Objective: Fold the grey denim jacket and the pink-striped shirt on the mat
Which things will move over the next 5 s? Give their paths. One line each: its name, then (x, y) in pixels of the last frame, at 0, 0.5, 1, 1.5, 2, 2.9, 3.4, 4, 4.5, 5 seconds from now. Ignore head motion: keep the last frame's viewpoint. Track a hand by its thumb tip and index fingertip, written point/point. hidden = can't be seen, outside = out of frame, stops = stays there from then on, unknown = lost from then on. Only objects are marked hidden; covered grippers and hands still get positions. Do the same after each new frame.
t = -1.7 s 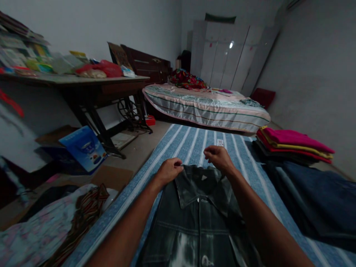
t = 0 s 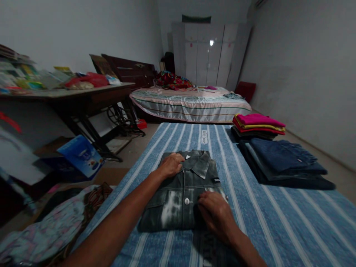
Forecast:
left hand: (180, 166)/(185, 166) (181, 172)/(186, 172) (182, 173)/(185, 173) (183, 172)/(184, 173) (182, 175)/(188, 172) (184, 173)/(188, 173) (184, 173)/(188, 173) (186, 172)/(188, 173) (187, 170)/(188, 171) (179, 177)/(181, 177)
right hand: (202, 205)/(197, 207) (189, 213)/(182, 215) (190, 214)/(182, 213) (189, 214)/(183, 213) (183, 186)/(188, 185) (188, 184)/(189, 186) (188, 185)/(189, 186) (186, 185)/(185, 187) (185, 185)/(183, 188) (182, 186)/(179, 186)

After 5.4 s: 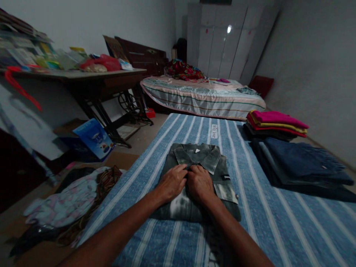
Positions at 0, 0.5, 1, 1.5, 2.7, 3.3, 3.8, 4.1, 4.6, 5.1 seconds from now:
left hand: (184, 180)/(188, 177) (185, 185)/(189, 183) (188, 188)/(196, 177) (187, 189)/(194, 178) (188, 196)/(190, 181) (181, 203)/(184, 185) (186, 192)/(186, 180) (185, 192)/(186, 180) (191, 199)/(194, 183) (193, 199)/(197, 186)
right hand: (188, 177)/(186, 177) (190, 174)/(187, 166) (191, 175)/(187, 168) (191, 176)/(187, 169) (193, 176)/(188, 169) (193, 176)/(188, 169) (192, 176)/(187, 171) (191, 176)/(186, 171) (197, 170)/(191, 164) (198, 172)/(196, 171)

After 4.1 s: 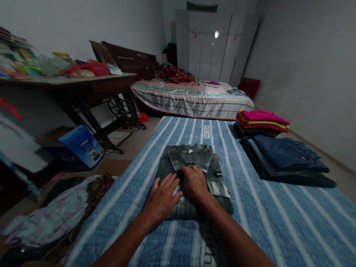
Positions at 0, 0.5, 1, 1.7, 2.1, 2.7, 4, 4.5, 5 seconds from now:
grey denim jacket: (189, 181) (188, 181) (188, 182) (188, 182) (188, 181) (187, 178) (186, 183) (188, 170) (216, 154)
left hand: (180, 193)/(181, 181) (186, 198)/(189, 183) (188, 198)/(191, 186) (192, 197)/(188, 180) (189, 179)/(195, 172) (188, 177)/(193, 169) (168, 164)/(164, 166) unknown
right hand: (186, 177)/(181, 172) (190, 170)/(184, 165) (192, 172)/(191, 171) (195, 168)/(192, 164) (194, 186)/(191, 181) (189, 189)/(195, 180) (216, 167)/(219, 173) (215, 165)/(213, 162) (248, 146)/(245, 142)

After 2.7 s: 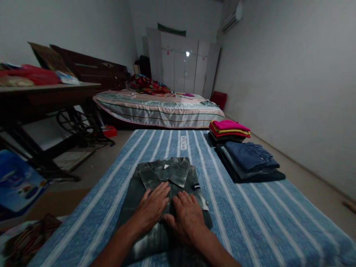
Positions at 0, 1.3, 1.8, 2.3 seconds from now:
grey denim jacket: (164, 202) (163, 209) (164, 192) (192, 170)
left hand: (165, 200)/(171, 189) (140, 189)/(136, 193) unknown
right hand: (166, 215)/(172, 202) (194, 182)/(198, 188) (193, 181)/(191, 177) (220, 157)/(218, 153)

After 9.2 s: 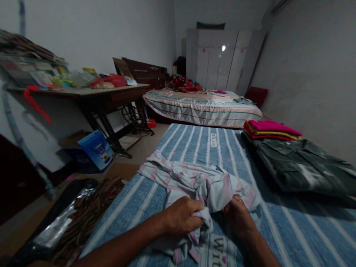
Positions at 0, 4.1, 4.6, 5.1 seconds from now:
pink-striped shirt: (200, 194) (202, 202) stops
left hand: (198, 226)/(197, 228) (188, 167)/(189, 167) (154, 168)/(151, 172) unknown

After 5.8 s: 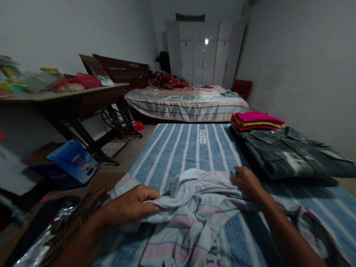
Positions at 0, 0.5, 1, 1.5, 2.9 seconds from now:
pink-striped shirt: (194, 208) (191, 209) (188, 216) (187, 218) (187, 153)
left hand: (163, 208)/(155, 214) (152, 205)/(147, 214) (145, 205)/(136, 213) (160, 195)/(155, 202) (166, 109)/(164, 107)
right hand: (233, 176)/(234, 169) (238, 187)/(237, 189) outside/(241, 261) (220, 222)/(230, 235) (213, 112)/(214, 113)

